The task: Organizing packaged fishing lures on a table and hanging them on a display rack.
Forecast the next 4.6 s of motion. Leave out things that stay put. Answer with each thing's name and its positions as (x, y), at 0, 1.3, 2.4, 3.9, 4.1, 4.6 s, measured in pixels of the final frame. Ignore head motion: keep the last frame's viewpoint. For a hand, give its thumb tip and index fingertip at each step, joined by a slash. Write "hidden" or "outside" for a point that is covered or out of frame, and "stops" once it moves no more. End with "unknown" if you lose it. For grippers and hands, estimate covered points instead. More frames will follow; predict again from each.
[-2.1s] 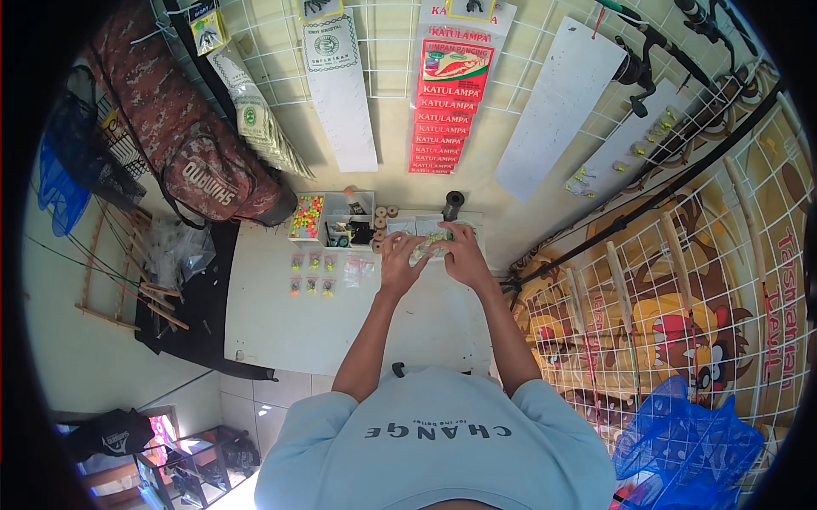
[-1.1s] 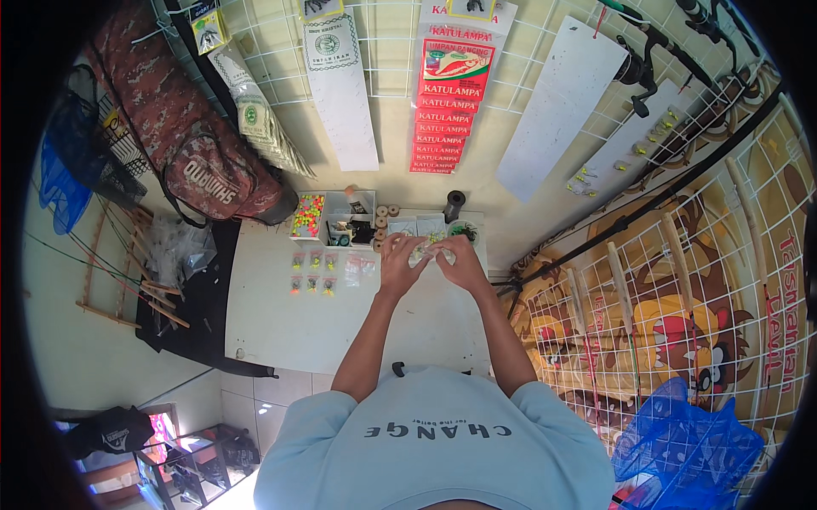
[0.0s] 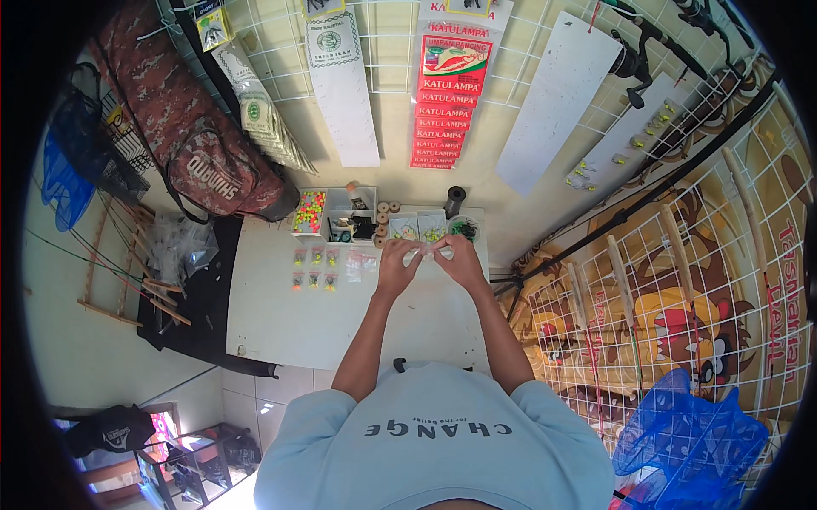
small clear zip bag with lures: (425, 251) (342, 283) (320, 282) (314, 280) stops
left hand: (423, 257)/(420, 245) (341, 282)/(341, 279) (321, 287)/(321, 279) (371, 298)/(375, 282) (373, 296)/(375, 281) (382, 283)/(382, 275)
right hand: (434, 253)/(436, 249) (351, 282)/(354, 277) (334, 284)/(337, 282) (390, 287)/(398, 277) (392, 286)/(397, 283) (401, 287)/(403, 283)

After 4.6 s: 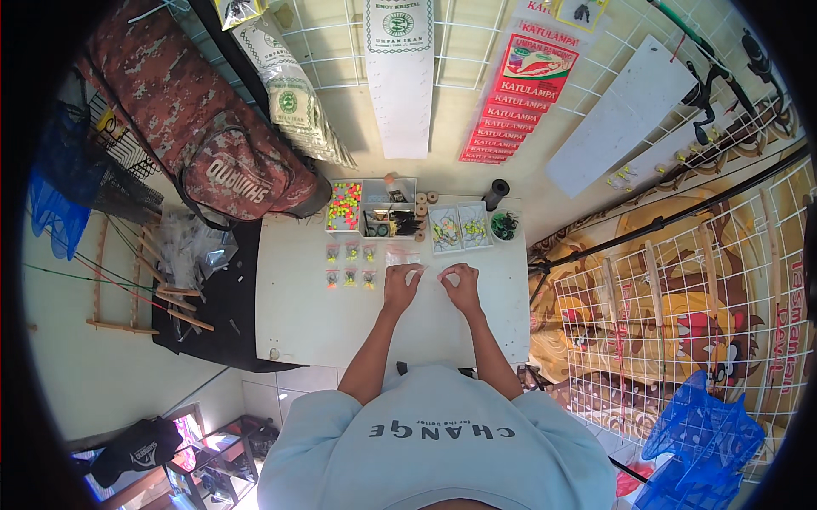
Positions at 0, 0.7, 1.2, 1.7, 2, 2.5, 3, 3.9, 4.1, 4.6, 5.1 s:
small clear zip bag: (430, 273) (451, 263) (465, 262) (463, 263) stops
left hand: (421, 276)/(420, 267) (447, 263)/(444, 259) (463, 262)/(459, 259) (460, 261)/(460, 258) (461, 262)/(460, 261) (459, 263)/(459, 261) stops
right hand: (440, 280)/(443, 275) (457, 266)/(459, 260) (468, 261)/(468, 254) (468, 260)/(467, 254) (467, 262)/(466, 255) (466, 263)/(466, 257) (465, 262)/(465, 254) (463, 264)/(462, 256) stops

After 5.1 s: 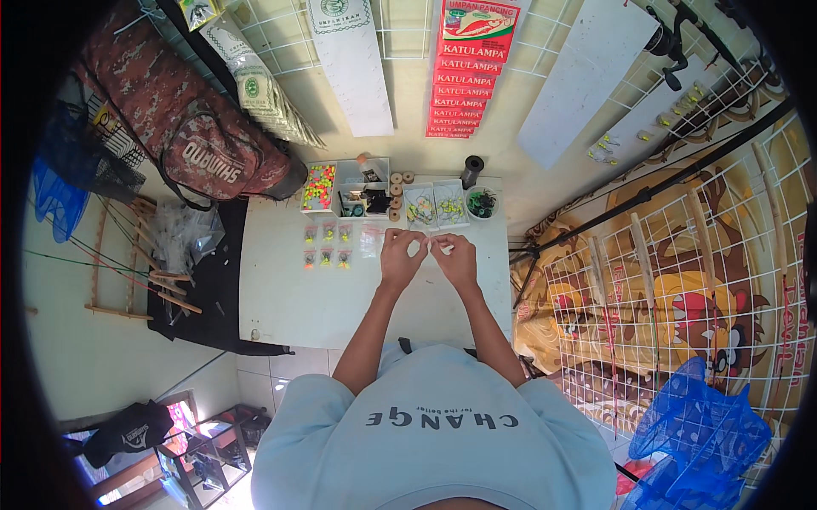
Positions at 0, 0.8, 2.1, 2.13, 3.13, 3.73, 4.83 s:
small clear zip bag: (429, 241) (432, 239) (432, 235) (431, 235) (433, 236) (429, 233) (413, 226)
left hand: (427, 244)/(424, 240) (425, 250)/(430, 226) (427, 240)/(427, 234) (427, 240)/(426, 235) (427, 246)/(431, 226) (426, 240)/(424, 222) (412, 233)/(410, 219)
right hand: (431, 243)/(433, 238) (433, 239)/(436, 239) (436, 235)/(434, 231) (436, 235)/(434, 231) (436, 238)/(439, 238) (436, 236)/(437, 230) (445, 234)/(440, 226)

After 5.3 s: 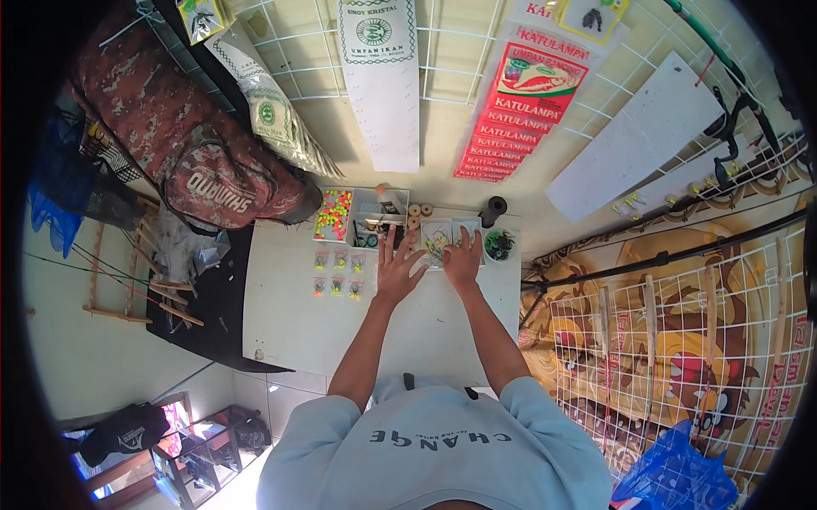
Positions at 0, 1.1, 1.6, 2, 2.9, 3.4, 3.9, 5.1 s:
small clear zip bag: (425, 260) (421, 255) (423, 254) (431, 259) (417, 246) (415, 244) (423, 247) (414, 256)
small yellow-green lure: hidden (451, 243) (433, 248) (430, 252) hidden hidden hidden hidden
small yellow-green lure: hidden hidden hidden hidden hidden (436, 253) (448, 239) (416, 251)
left hand: (427, 267)/(424, 254) (423, 264)/(420, 248) (425, 265)/(421, 246) (432, 269)/(427, 250) (419, 252)/(415, 235) (418, 251)/(415, 233) (422, 256)/(418, 239) (418, 267)/(413, 246)
right hand: (447, 255)/(446, 252) (448, 245)/(451, 241) (445, 254)/(439, 240) (439, 263)/(430, 245) (452, 261)/(449, 257) (442, 252)/(442, 250) (450, 241)/(450, 236) (426, 259)/(424, 254)

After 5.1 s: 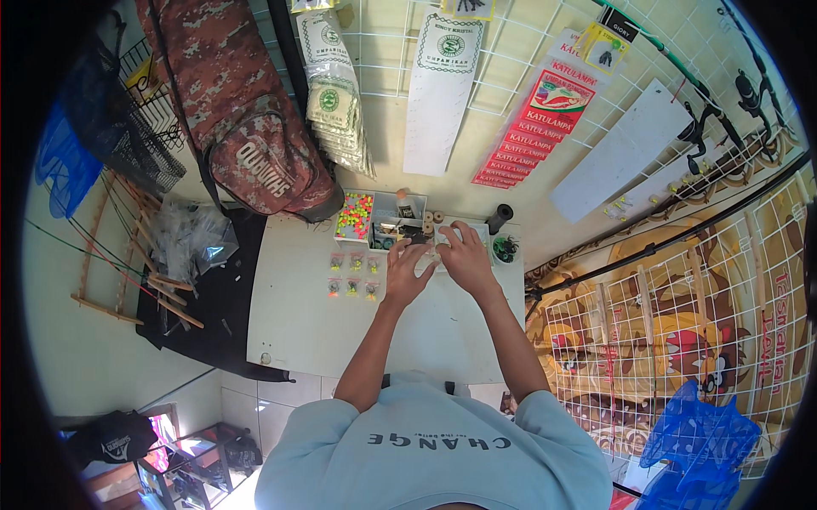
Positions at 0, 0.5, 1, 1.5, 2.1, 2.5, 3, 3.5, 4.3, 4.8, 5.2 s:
small yellow-green lure: hidden hidden hidden hidden (451, 258) (466, 246) (439, 254) (440, 252) (436, 251) (435, 251) hidden
right hand: (444, 256)/(443, 251) (464, 248)/(458, 243) (457, 261)/(454, 257) (451, 255)/(453, 254) (454, 258)/(455, 252) (459, 245)/(458, 239) (441, 261)/(438, 254) (450, 256)/(441, 245) (456, 263)/(440, 251) stops

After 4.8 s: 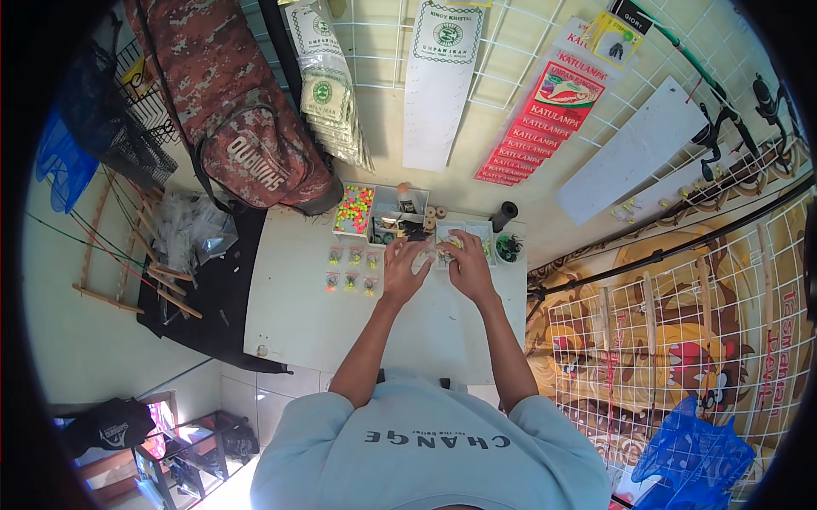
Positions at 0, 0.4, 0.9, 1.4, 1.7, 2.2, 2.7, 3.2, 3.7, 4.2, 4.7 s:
right hand: (456, 264)/(438, 247) (457, 267)/(439, 250) (455, 268)/(436, 254) (458, 267)/(441, 252) (455, 270)/(438, 257) (459, 265)/(440, 250) (456, 272)/(437, 257) (460, 270)/(442, 259) (460, 269)/(441, 253) (440, 258)/(447, 243) (446, 257)/(442, 246)

